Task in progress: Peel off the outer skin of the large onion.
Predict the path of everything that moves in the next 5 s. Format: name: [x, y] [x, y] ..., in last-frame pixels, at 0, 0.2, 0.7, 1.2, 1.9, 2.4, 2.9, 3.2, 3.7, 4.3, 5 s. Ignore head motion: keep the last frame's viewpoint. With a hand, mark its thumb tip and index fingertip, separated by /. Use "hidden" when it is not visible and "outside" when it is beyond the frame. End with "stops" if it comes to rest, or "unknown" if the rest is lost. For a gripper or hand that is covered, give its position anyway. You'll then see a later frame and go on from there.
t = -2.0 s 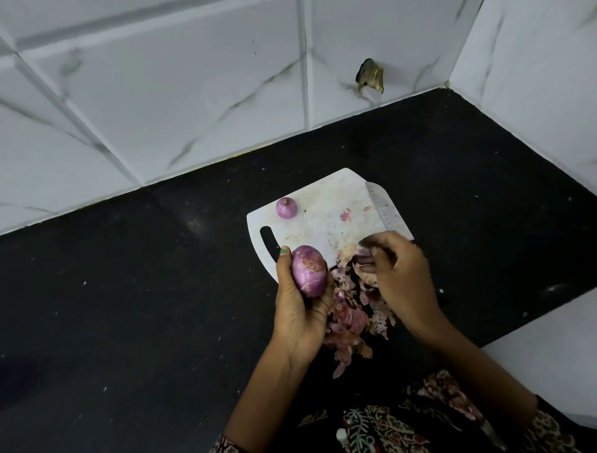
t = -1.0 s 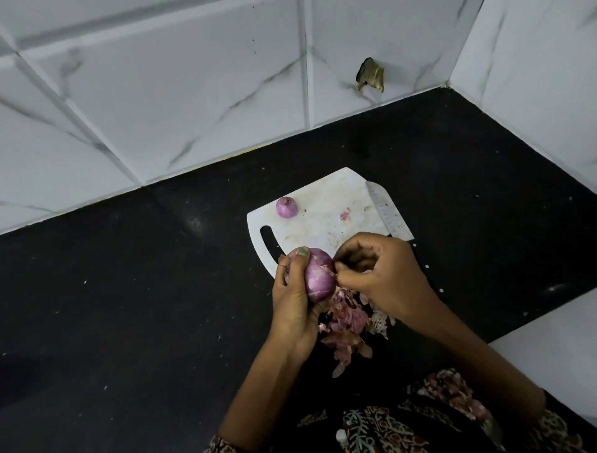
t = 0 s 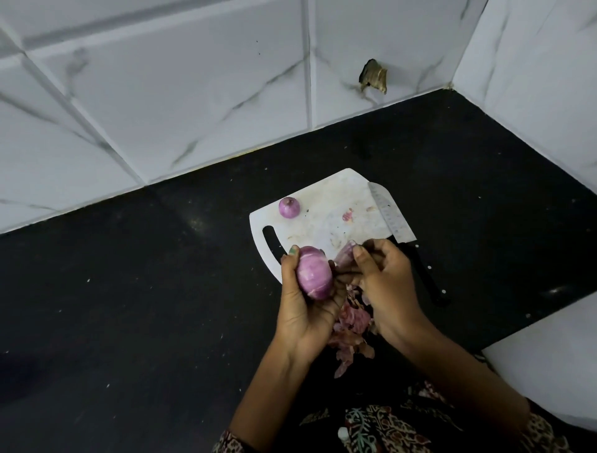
large red onion: [314, 273] [299, 274] [306, 268] [303, 263] [309, 264] [305, 260] [307, 260] [309, 261] [314, 263] [321, 267] [300, 267]
left hand: [304, 244]/[322, 250] [288, 243]/[322, 249] [295, 253]/[321, 238] [280, 239]/[316, 235] [289, 243]/[312, 231] [287, 243]/[307, 230] [289, 243]/[308, 230] [288, 245]/[308, 229] [298, 244]/[315, 232] [303, 249]/[321, 237] [280, 246]/[299, 237]
right hand: [355, 245]/[352, 246] [365, 244]/[365, 244] [364, 248]/[355, 246] [330, 264]/[329, 247] [322, 272]/[320, 268] [346, 271]/[346, 266] [326, 269]/[326, 266] [311, 288]/[311, 289] [328, 268]/[332, 263] [332, 273]/[326, 275] [345, 268]/[349, 271]

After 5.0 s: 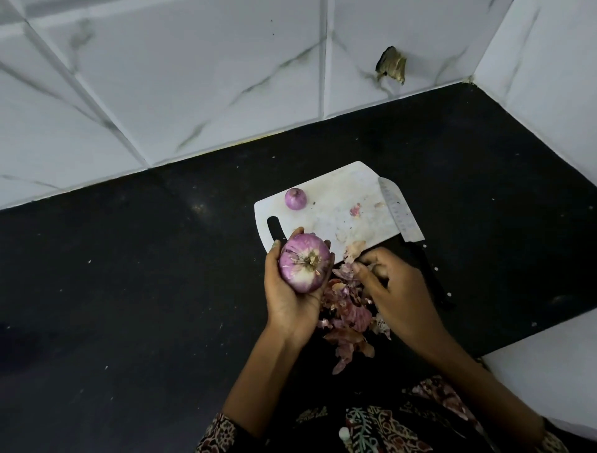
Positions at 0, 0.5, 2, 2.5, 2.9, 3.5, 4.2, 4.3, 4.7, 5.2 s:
large red onion: [305, 262] [310, 263] [318, 267] [318, 268] [318, 268] [317, 269] [319, 271] [321, 273] [325, 269] [332, 282]
left hand: [285, 240]/[305, 231] [286, 231]/[327, 235] [297, 223]/[338, 240] [294, 225]/[338, 238] [291, 224]/[333, 237] [293, 234]/[335, 244] [296, 235]/[341, 254] [300, 235]/[344, 255] [300, 235]/[344, 255] [308, 227]/[353, 256]
right hand: [351, 267]/[355, 269] [321, 263]/[311, 244] [327, 273]/[326, 251] [329, 270]/[322, 251] [340, 270]/[338, 262] [329, 279]/[329, 272] [334, 269]/[331, 266] [338, 268]/[331, 262] [371, 243]/[367, 257] [328, 308]/[330, 273]

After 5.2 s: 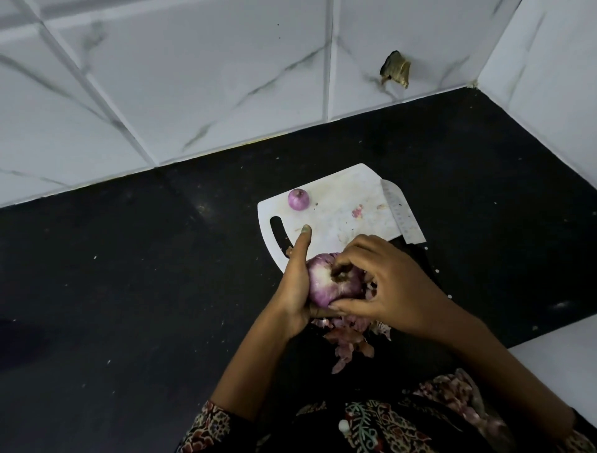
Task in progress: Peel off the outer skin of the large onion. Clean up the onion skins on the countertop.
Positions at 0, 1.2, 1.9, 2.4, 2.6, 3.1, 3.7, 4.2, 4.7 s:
large red onion: [333, 280] [290, 263] [259, 264] [256, 267] [258, 267] [266, 267] [274, 259] [292, 243] [320, 239]
left hand: [310, 226]/[354, 255] [263, 222]/[297, 237] [232, 233]/[266, 246] [229, 239]/[262, 249] [231, 237]/[266, 248] [243, 237]/[272, 249] [259, 229]/[280, 240] [290, 226]/[303, 229] [339, 252]/[314, 205]
right hand: [328, 305]/[331, 271] [341, 218]/[357, 192] [282, 251]/[286, 222] [304, 240]/[303, 228] [299, 273]/[296, 237] [341, 253]/[345, 222] [301, 217]/[311, 191] [344, 270]/[349, 285] [326, 242]/[321, 225]

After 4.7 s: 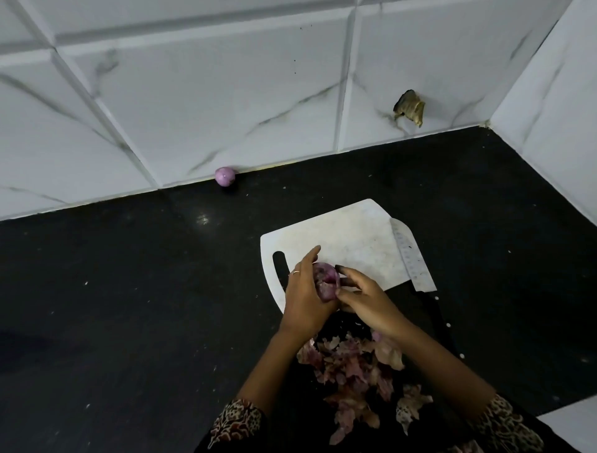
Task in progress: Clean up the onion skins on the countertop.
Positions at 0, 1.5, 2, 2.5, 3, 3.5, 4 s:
small peeled onion: [225, 177] [272, 209] [300, 250] stops
left hand: [345, 297]/[320, 245] [280, 229]/[273, 215] [301, 263]/[296, 243] [302, 262]/[289, 236] [269, 345]/[259, 318] [377, 449]/[311, 344] [383, 436]/[313, 335]
right hand: [331, 286]/[327, 266] [277, 223]/[279, 215] [313, 256]/[301, 236] [324, 249]/[306, 231] [393, 302]/[386, 286] [380, 321]/[375, 296] [436, 343]/[419, 319]

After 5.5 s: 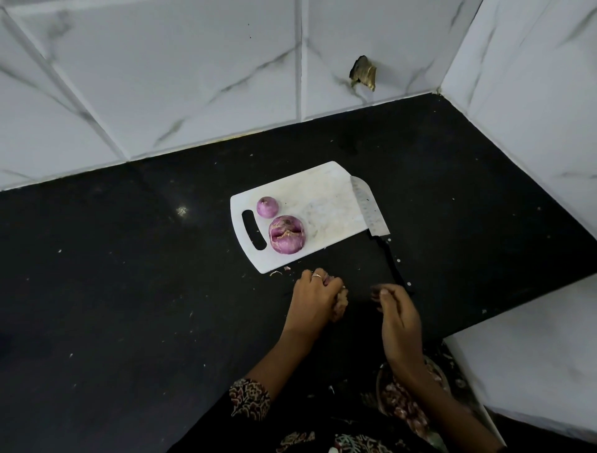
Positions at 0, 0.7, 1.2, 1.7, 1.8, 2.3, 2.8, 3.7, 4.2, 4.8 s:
pile of onion skins: [336, 297] [258, 280] [253, 278] [250, 280] [252, 281] [253, 279] [257, 278] [268, 282] [272, 283] [279, 285]
left hand: [335, 300]/[334, 291] [256, 277]/[264, 276] [252, 274]/[257, 275] [244, 277]/[253, 279] [247, 276]/[256, 278] [247, 270]/[252, 277] [252, 267]/[253, 281] [263, 277]/[269, 281] [268, 276]/[274, 278] [274, 279]/[281, 281]
right hand: [382, 291]/[370, 287] [297, 285]/[319, 251] [290, 292]/[287, 275] [312, 296]/[310, 295] [336, 281]/[332, 281] [267, 314]/[282, 276] [305, 282]/[317, 259] [307, 316]/[308, 314] [331, 293]/[337, 284] [336, 349]/[331, 331]

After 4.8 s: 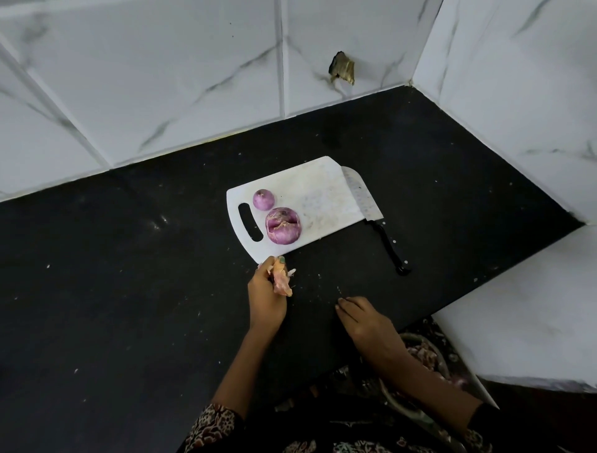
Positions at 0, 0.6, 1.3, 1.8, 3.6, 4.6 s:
pile of onion skins: [281, 278] [295, 282] [486, 365] [463, 374] hidden hidden
black-handled knife: [373, 217] [373, 217] [373, 217] [373, 217] [373, 217] [311, 209]
left hand: [280, 270]/[289, 269] [296, 272]/[303, 278] [486, 362]/[495, 369] [472, 360]/[470, 378] [343, 244]/[364, 238] [263, 218]/[252, 209]
right hand: [346, 330]/[339, 314] [374, 298]/[371, 304] [505, 372]/[500, 366] [461, 382]/[453, 378] [383, 246]/[397, 228] [322, 241]/[323, 219]

